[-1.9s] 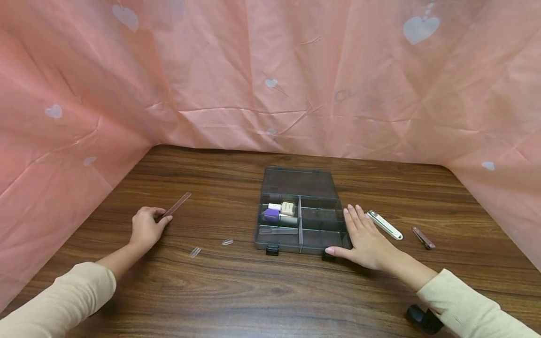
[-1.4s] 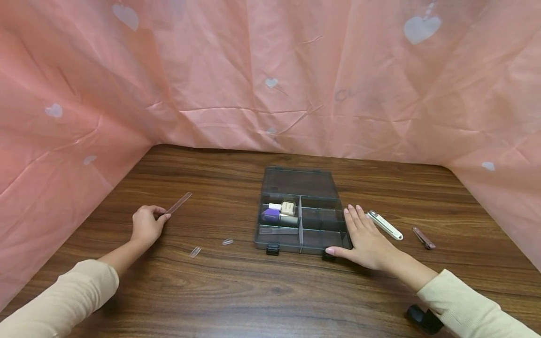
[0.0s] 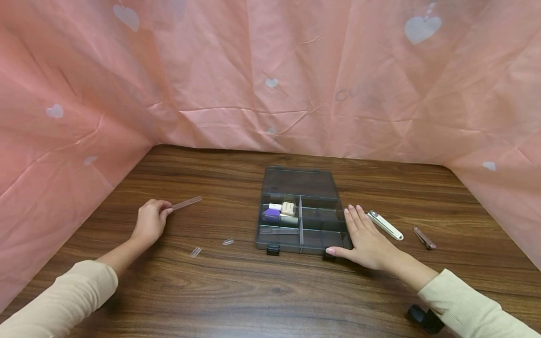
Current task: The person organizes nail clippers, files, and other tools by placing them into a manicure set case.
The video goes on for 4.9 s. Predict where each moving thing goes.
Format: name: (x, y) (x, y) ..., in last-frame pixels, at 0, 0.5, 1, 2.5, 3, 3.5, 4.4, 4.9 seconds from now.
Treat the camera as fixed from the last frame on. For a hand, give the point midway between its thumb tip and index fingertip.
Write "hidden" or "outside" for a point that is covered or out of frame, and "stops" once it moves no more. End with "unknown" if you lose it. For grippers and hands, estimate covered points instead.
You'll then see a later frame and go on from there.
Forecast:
clear glass nail file: (185, 204) (189, 201) (193, 198) (228, 212) (244, 221) (266, 229) (282, 232) (281, 236)
left hand: (176, 208) (180, 204) (183, 202) (216, 216) (232, 223) (254, 227) (274, 231) (273, 236)

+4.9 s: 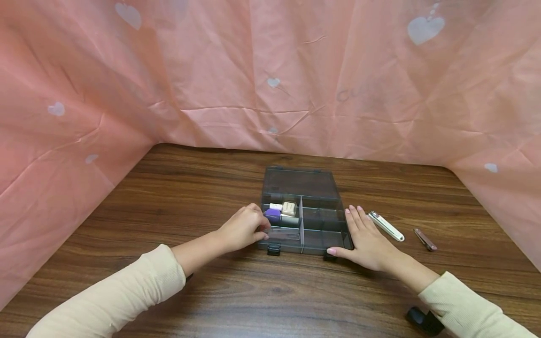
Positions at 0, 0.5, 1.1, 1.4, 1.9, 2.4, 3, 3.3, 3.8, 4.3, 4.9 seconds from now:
clear artificial nail tip: (196, 251) (196, 251) (196, 251) (196, 251) (196, 251) (196, 251) (196, 251) (196, 250) (197, 250) (199, 248) (212, 235)
left hand: (274, 236) (268, 223) (241, 224) (233, 228) (225, 231) (218, 237) (207, 246) (205, 250) (203, 252) (204, 251) (216, 239)

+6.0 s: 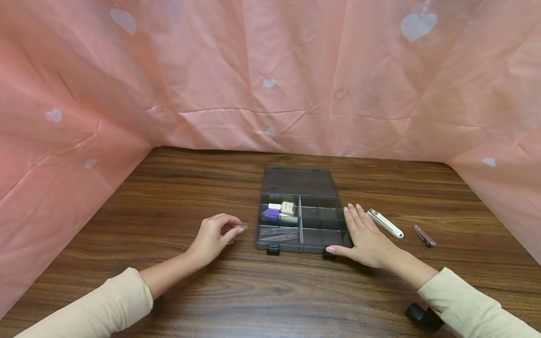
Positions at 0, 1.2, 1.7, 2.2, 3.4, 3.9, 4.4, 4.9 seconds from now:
clear artificial nail tip: (242, 226) (283, 213) (298, 210) (310, 207) hidden (307, 216) stops
left hand: (247, 228) (286, 214) (302, 210) (315, 209) (316, 203) (307, 211) (294, 215) (281, 222)

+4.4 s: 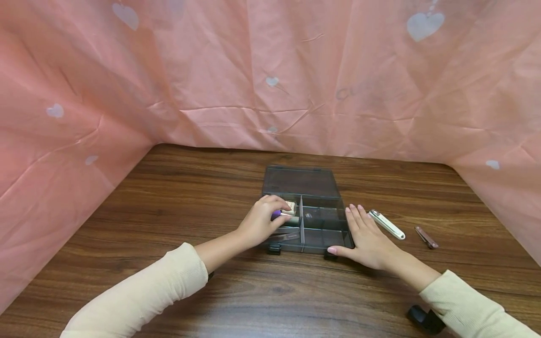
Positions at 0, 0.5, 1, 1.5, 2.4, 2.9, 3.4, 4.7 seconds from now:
clear artificial nail tip: hidden hidden hidden (228, 240) (229, 241) (230, 242) (230, 241) (251, 222)
left hand: (296, 215) (282, 222) (259, 227) (235, 233) (233, 243) (233, 243) (234, 242) (254, 224)

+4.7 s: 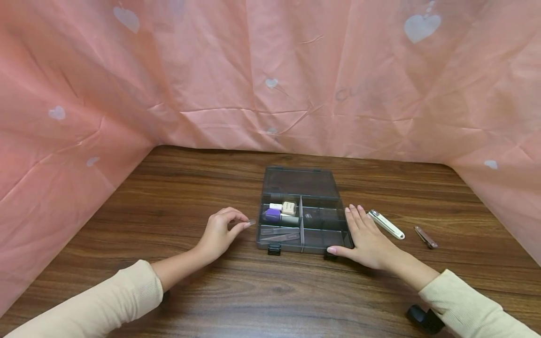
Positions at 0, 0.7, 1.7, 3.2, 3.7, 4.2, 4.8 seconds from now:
clear artificial nail tip: (251, 223) (279, 212) (308, 207) hidden hidden hidden hidden
left hand: (254, 224) (283, 214) (312, 208) (319, 205) (307, 212) (287, 217) unknown

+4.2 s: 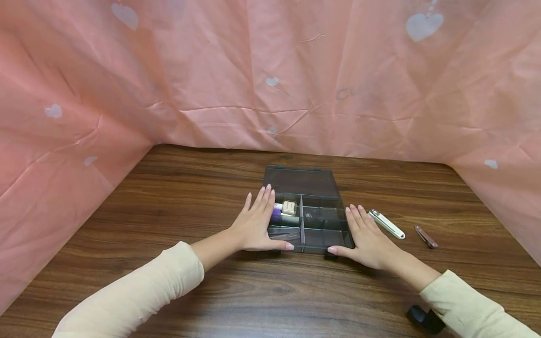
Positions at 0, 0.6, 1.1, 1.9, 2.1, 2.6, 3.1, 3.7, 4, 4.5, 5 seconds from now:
large white nail clipper: (388, 224) (388, 224) (388, 224) (388, 224) (388, 224) (386, 224) (386, 224) (383, 222) (380, 222) (379, 220) (372, 215)

